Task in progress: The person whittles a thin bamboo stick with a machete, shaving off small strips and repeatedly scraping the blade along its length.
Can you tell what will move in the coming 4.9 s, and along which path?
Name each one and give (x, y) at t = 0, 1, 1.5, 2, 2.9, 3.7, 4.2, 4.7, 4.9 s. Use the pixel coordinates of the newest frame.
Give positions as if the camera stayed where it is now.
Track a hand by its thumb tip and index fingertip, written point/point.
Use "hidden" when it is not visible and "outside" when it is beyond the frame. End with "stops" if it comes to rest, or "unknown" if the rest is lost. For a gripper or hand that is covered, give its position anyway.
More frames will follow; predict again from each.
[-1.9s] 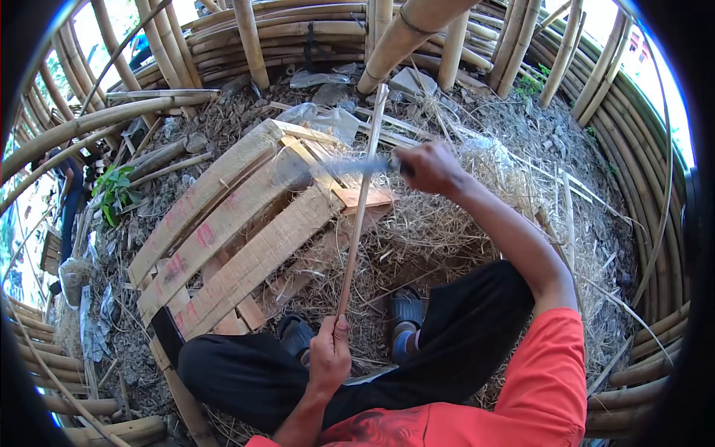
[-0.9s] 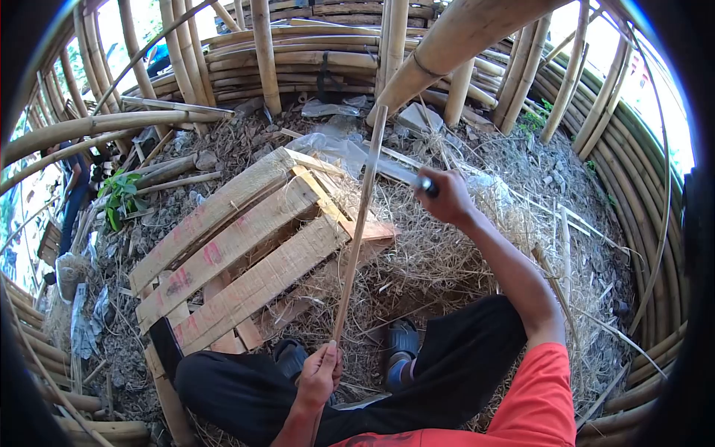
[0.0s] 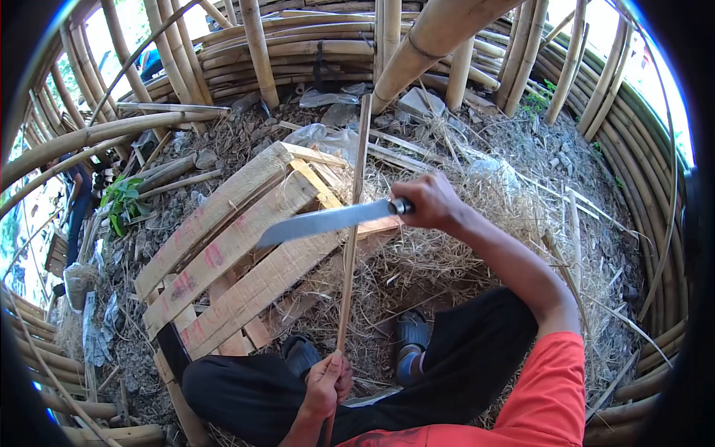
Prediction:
machete with black handle: (338, 219) (370, 141) (365, 192) (382, 165) (418, 111) (310, 289) (321, 277) (345, 216) (357, 210)
thin bamboo stick: (350, 251) (365, 266) (371, 267) (378, 271) (384, 287) (325, 324) (324, 324) (320, 326) (330, 325)
left hand: (335, 353)/(341, 373) (342, 359)/(346, 381) (349, 358)/(350, 380) (351, 364)/(352, 389) (347, 381)/(356, 391) (319, 342)/(329, 360) (320, 338)/(330, 355) (317, 334)/(327, 353) (323, 335)/(333, 353)
right hand: (402, 199)/(404, 199) (433, 156)/(430, 156) (420, 182)/(420, 187) (436, 165)/(439, 166) (418, 155)/(430, 171) (385, 264)/(383, 256) (384, 239)/(381, 234) (403, 197)/(407, 197) (413, 191)/(418, 193)

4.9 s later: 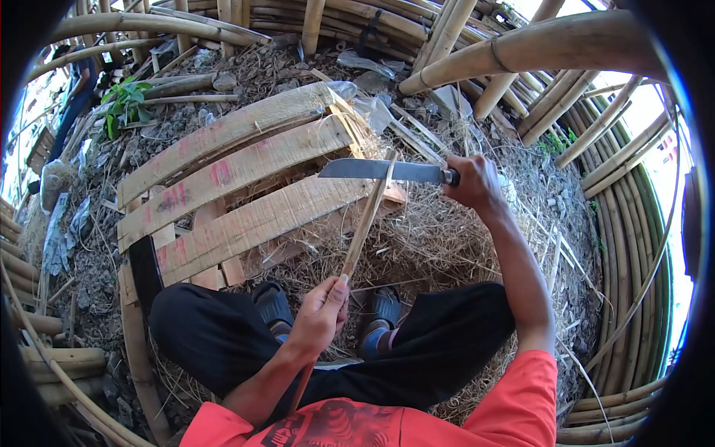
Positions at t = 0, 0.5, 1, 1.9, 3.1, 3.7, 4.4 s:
machete with black handle: (391, 171) (329, 251) (355, 167) (370, 168) (330, 235) (358, 159) (352, 157)
thin bamboo stick: (347, 274) (336, 264) (340, 275) (346, 275) (340, 267) (326, 269) (331, 268)
left hand: (338, 282)/(342, 304) (331, 279)/(335, 299) (337, 285)/(341, 302) (339, 286)/(343, 301) (334, 278)/(336, 296) (327, 279)/(331, 295) (331, 279)/(336, 291)
right hand: (449, 172)/(453, 176) (388, 223)/(393, 221) (413, 182)/(417, 183) (424, 170)/(426, 173) (398, 222)/(402, 218) (426, 173)/(429, 179) (409, 181)/(417, 188)

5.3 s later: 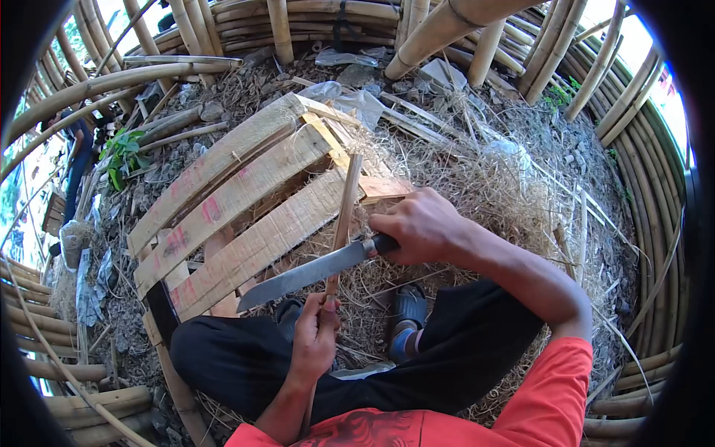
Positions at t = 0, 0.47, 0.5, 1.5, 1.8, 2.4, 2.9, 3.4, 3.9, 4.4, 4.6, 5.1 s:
machete with black handle: (324, 267) (312, 246) (314, 266) (308, 289) (308, 261) (323, 190) (332, 185) (300, 289) (408, 115) (293, 292) (292, 293) (298, 297)
thin bamboo stick: (332, 285) (322, 291) (323, 291) (326, 290) (319, 289) (318, 292) (315, 287) (320, 283) (334, 296) (320, 281) stops
left hand: (332, 304)/(337, 308) (324, 308)/(325, 313) (323, 308)/(324, 314) (323, 299)/(338, 290) (318, 302)/(321, 286) (316, 301)/(321, 285) (305, 290)/(324, 304) (306, 294)/(324, 313) (319, 310)/(331, 329) (310, 293)/(322, 318) (310, 293)/(324, 315) (313, 297)/(325, 313)
right hand: (385, 239)/(394, 230) (385, 216)/(398, 215) (381, 227)/(394, 223) (372, 269)/(380, 255) (377, 238)/(383, 233) (390, 195)/(399, 193) (398, 197)/(407, 198) (372, 253)/(371, 243) (428, 133)/(434, 143) (367, 276)/(371, 263) (365, 279)/(366, 265) (367, 267)/(368, 254)

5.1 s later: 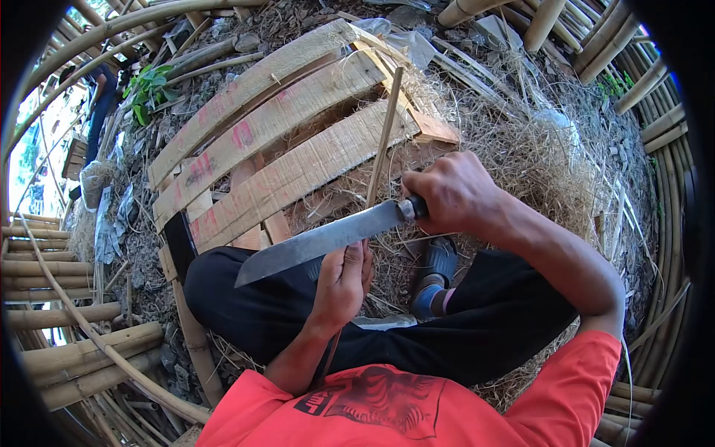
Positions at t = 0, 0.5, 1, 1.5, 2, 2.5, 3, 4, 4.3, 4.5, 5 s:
machete with black handle: (335, 235) (484, 77) (343, 208) (388, 117) (422, 103) (344, 222) (366, 173) (370, 146) (370, 147) (369, 148) (469, 21)
thin bamboo stick: (366, 218) (360, 219) (370, 216) (353, 222) (370, 222) (373, 214) (373, 212) (391, 232) (383, 225) stops
left hand: (355, 237)/(366, 257) (348, 228)/(361, 245) (370, 238)/(381, 238) (356, 234)/(365, 236) (371, 236)/(380, 235) (376, 244)/(377, 237) (375, 226)/(378, 225) (389, 253)/(390, 249) (385, 251)/(386, 246) (381, 250)/(382, 245) (385, 256)/(389, 258)
right hand: (418, 211)/(421, 195) (501, 109)/(510, 117) (432, 212)/(439, 200) (462, 129)/(469, 130) (479, 137)/(485, 142) (423, 205)/(432, 190) (449, 150)/(457, 142) (454, 140)/(466, 138) (462, 145)/(467, 140) (461, 148)/(467, 143) (536, 81)/(538, 88)

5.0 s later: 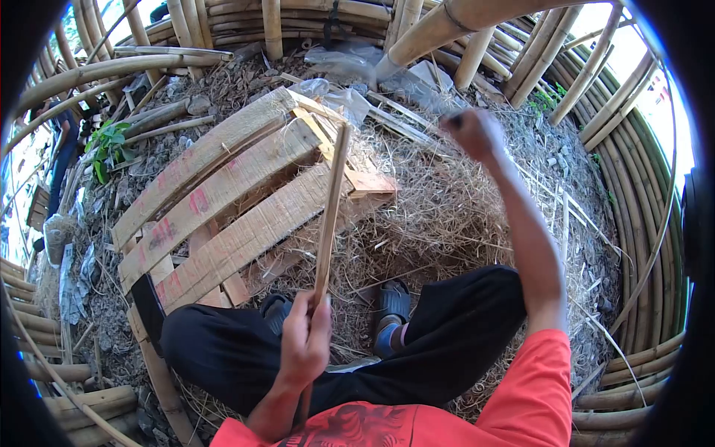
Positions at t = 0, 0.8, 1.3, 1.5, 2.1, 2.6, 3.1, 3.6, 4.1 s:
machete with black handle: (391, 80) (339, 207) (313, 250) (320, 225) (461, 131) (297, 263) (310, 223) (458, 82) (395, 139)
thin bamboo stick: (323, 272) (319, 269) (321, 267) (316, 265) (314, 271) (314, 270) (315, 276) (294, 276) (301, 276)
left hand: (331, 299)/(335, 301) (315, 282)/(327, 289) (320, 290)/(325, 296) (312, 288)/(320, 294) (312, 292)/(320, 296) (302, 282)/(318, 288) (312, 290)/(317, 293) (291, 281)/(306, 284) (299, 281)/(312, 267)
right hand: (454, 123)/(457, 129) (405, 200)/(411, 197) (383, 219)/(385, 210) (392, 195)/(394, 193) (466, 149)/(474, 154) (366, 245)/(372, 235) (382, 192)/(381, 193) (468, 122)/(474, 129) (419, 170)/(424, 165)

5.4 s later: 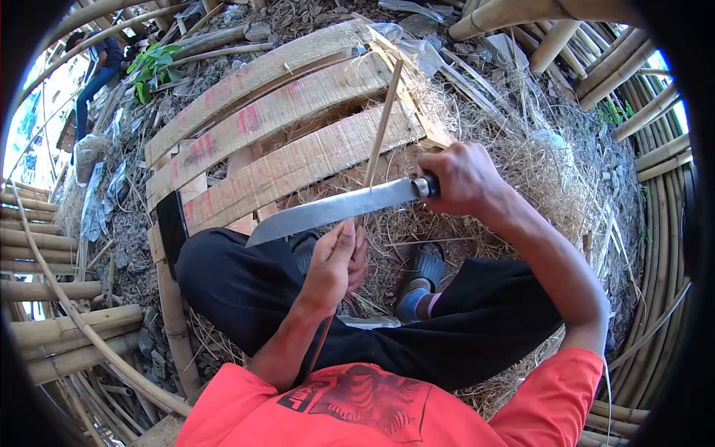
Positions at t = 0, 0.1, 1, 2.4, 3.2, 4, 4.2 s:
machete with black handle: (346, 206) (363, 145) (349, 227) (336, 233) (531, 59) (401, 109) (458, 73)
thin bamboo stick: (363, 207) (355, 210) (380, 209) (367, 206) (367, 227) (372, 212) (410, 219)
left hand: (350, 222)/(359, 250) (343, 223)/(352, 251) (369, 244)/(372, 255) (353, 227)/(362, 226) (345, 248)/(354, 263) (369, 241)/(375, 247) (404, 249)/(408, 257)
right hand: (428, 186)/(434, 177) (455, 135)/(467, 135) (432, 202)/(436, 193) (415, 225)/(420, 206) (485, 129)/(494, 131) (439, 165)/(439, 170) (437, 133)/(450, 146)

